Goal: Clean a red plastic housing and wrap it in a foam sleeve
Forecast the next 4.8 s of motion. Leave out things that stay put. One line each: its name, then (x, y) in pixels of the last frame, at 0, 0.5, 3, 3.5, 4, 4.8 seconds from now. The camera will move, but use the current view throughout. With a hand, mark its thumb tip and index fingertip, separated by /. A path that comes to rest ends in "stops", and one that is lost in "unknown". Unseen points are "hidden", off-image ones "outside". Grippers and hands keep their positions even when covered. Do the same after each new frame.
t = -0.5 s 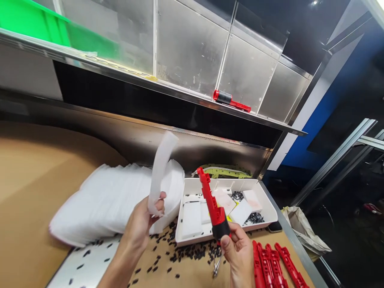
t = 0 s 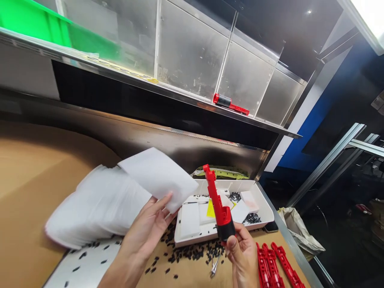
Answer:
red plastic housing with black band: (220, 208) (204, 225) hidden hidden outside hidden
white foam sleeve: (158, 177) (159, 193) hidden hidden outside hidden
left hand: (173, 194)/(172, 186) (171, 191)/(172, 198) unknown
right hand: (229, 236)/(225, 226) (213, 256)/(223, 240) unknown

